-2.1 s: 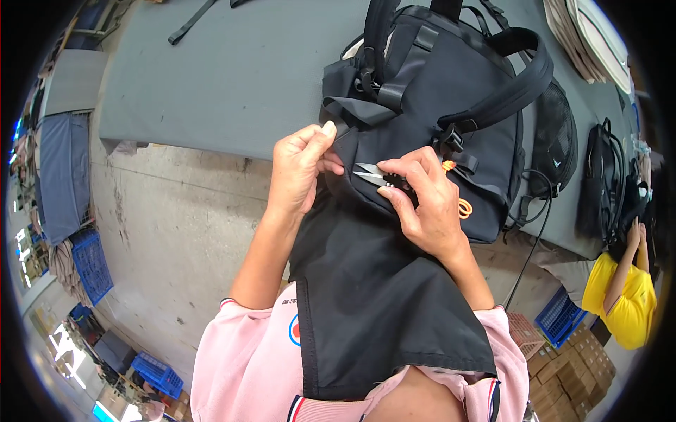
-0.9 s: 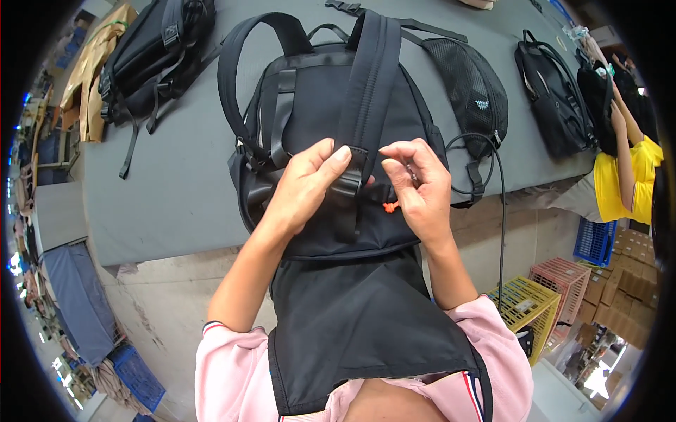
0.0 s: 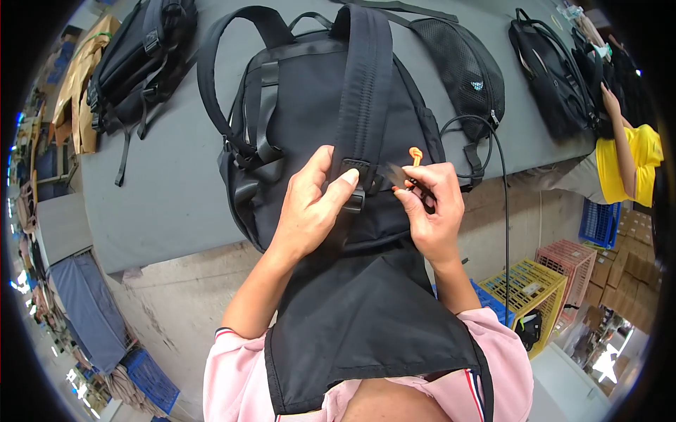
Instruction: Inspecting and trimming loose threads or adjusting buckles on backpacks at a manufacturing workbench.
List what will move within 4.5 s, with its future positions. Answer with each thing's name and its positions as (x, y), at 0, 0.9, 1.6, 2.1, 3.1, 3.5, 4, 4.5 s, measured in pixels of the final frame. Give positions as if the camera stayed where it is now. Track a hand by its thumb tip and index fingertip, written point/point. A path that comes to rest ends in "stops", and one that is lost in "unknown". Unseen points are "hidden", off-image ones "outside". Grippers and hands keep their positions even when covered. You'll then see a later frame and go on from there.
black backpack: (333, 142) (332, 134) (339, 128) (334, 129) (330, 138) (338, 143) stops
thread snips with orange cord: (410, 185) (416, 170) (407, 141) (398, 160) (381, 164) (446, 184) (362, 172) (511, 168)
left hand: (348, 174)/(352, 167) (341, 164)/(354, 172) (391, 214)/(373, 191) (364, 182)/(353, 154) (359, 180)/(346, 154) (305, 128)/(289, 122) (299, 113)/(289, 128) (296, 112)/(279, 126)
right hand: (399, 187)/(409, 169) (398, 170)/(407, 150) (376, 148)/(374, 114) (384, 159)/(390, 144) (379, 165)/(387, 153) (426, 177)/(435, 162) (369, 178)/(373, 160) (491, 187)/(492, 169)

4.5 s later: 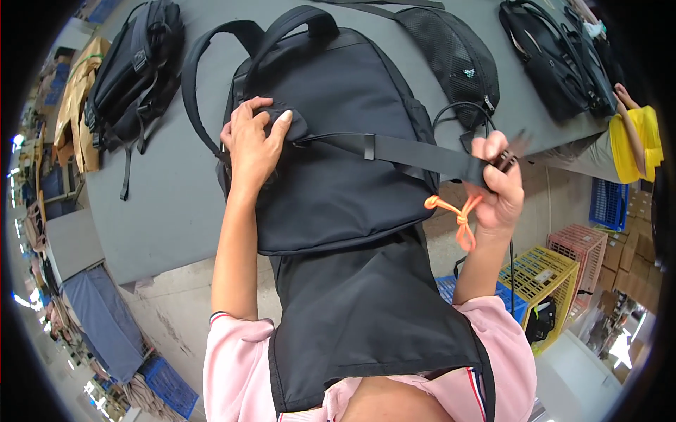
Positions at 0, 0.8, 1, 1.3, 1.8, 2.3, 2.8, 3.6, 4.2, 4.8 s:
black backpack: (330, 142) (327, 139) (337, 139) (339, 136) (344, 139) (340, 139) (338, 138) (322, 122) (338, 133) (336, 140)
thread snips with orange cord: (507, 157) (475, 138) (471, 134) (458, 121) (432, 163) (432, 166) (427, 166) (414, 156) (447, 156) (405, 171)
left hand: (286, 117)/(271, 131) (298, 145)/(281, 130) (300, 136)/(278, 138) (391, 148)/(381, 131) (395, 155)/(399, 155) (390, 157)/(399, 156) (386, 158)/(394, 159) (385, 150)/(390, 151) (354, 140)/(373, 128) (373, 162)/(380, 134)
right hand: (486, 178)/(487, 159) (448, 142)/(448, 131) (444, 137)/(444, 127) (436, 128)/(434, 109) (427, 166)/(435, 148) (427, 170)/(431, 155) (423, 174)/(426, 157) (410, 157)/(416, 146) (430, 159)/(443, 142) (379, 169)/(397, 147)

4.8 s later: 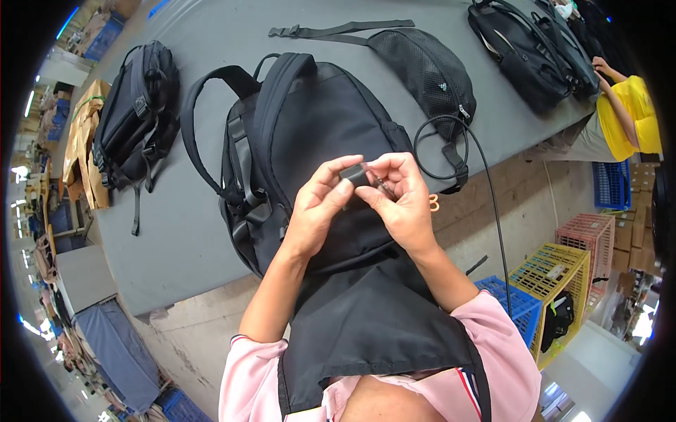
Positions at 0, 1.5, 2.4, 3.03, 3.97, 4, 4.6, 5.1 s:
black backpack: (317, 169) (338, 175) (318, 217) (321, 215) (317, 215) (317, 215) (317, 214) (316, 204)
thread snips with orange cord: (382, 188) (435, 225) (442, 226) (441, 232) (435, 233) (435, 233) (436, 237) (430, 238)
left hand: (350, 184)/(356, 158) (410, 199)/(413, 186) (404, 190)/(391, 204) (408, 187)/(392, 201) (405, 190)/(378, 199) (405, 191)/(378, 200) (404, 196)/(382, 205) (312, 165)/(329, 208)
right hand: (359, 189)/(372, 167) (404, 224)/(419, 213) (422, 227)/(420, 212) (432, 236)/(439, 220) (431, 238)/(434, 223) (430, 239)/(432, 224) (427, 241)/(429, 227) (422, 243)/(421, 230)

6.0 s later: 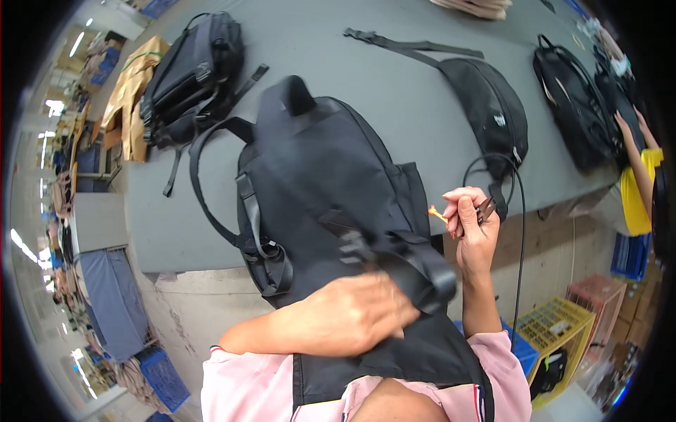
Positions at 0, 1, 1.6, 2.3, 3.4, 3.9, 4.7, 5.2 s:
black backpack: (330, 206) (336, 223) (306, 159) (609, 76) (577, 99) stops
thread snips with orange cord: (484, 210) (449, 205) (402, 151) hidden (408, 119) (459, 115) (371, 62) (380, 78)
black backpack: (193, 79) (193, 79) (193, 79) (193, 79) (180, 78) (290, 161) (346, 189) (353, 192)
left hand: (394, 346)/(410, 315) (253, 251)/(248, 225) (227, 219)/(188, 181) unknown
right hand: (463, 198)/(449, 198) (421, 202)/(434, 178) (374, 172)/(377, 134) (637, 132)/(628, 124) (395, 116)/(390, 119) (442, 103)/(430, 105) (361, 81)/(362, 76) (363, 94)/(368, 81)

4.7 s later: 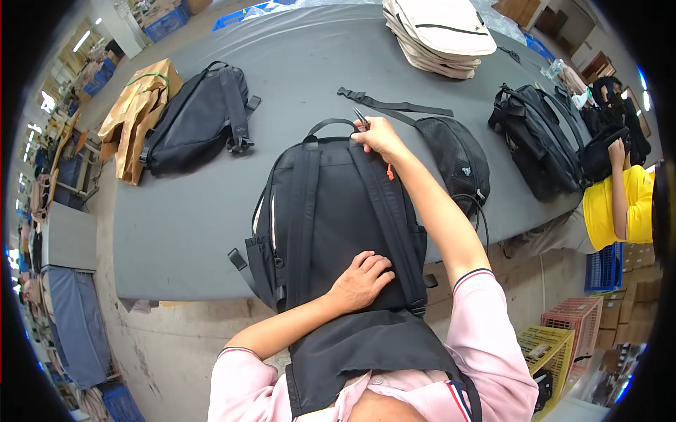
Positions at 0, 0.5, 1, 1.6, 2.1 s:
thread snips with orange cord: (362, 119) (368, 134) (368, 140) (372, 141) (361, 145)
black backpack: (338, 227) (343, 222) (342, 202) (335, 188) (327, 170)
left hand: (382, 282)/(389, 274) (342, 129)/(341, 123) (337, 135)/(343, 133) stops
right hand: (353, 136)/(353, 131) (354, 146)/(358, 136) (356, 144)/(358, 139) (364, 141)/(370, 134) (358, 149)/(357, 138)

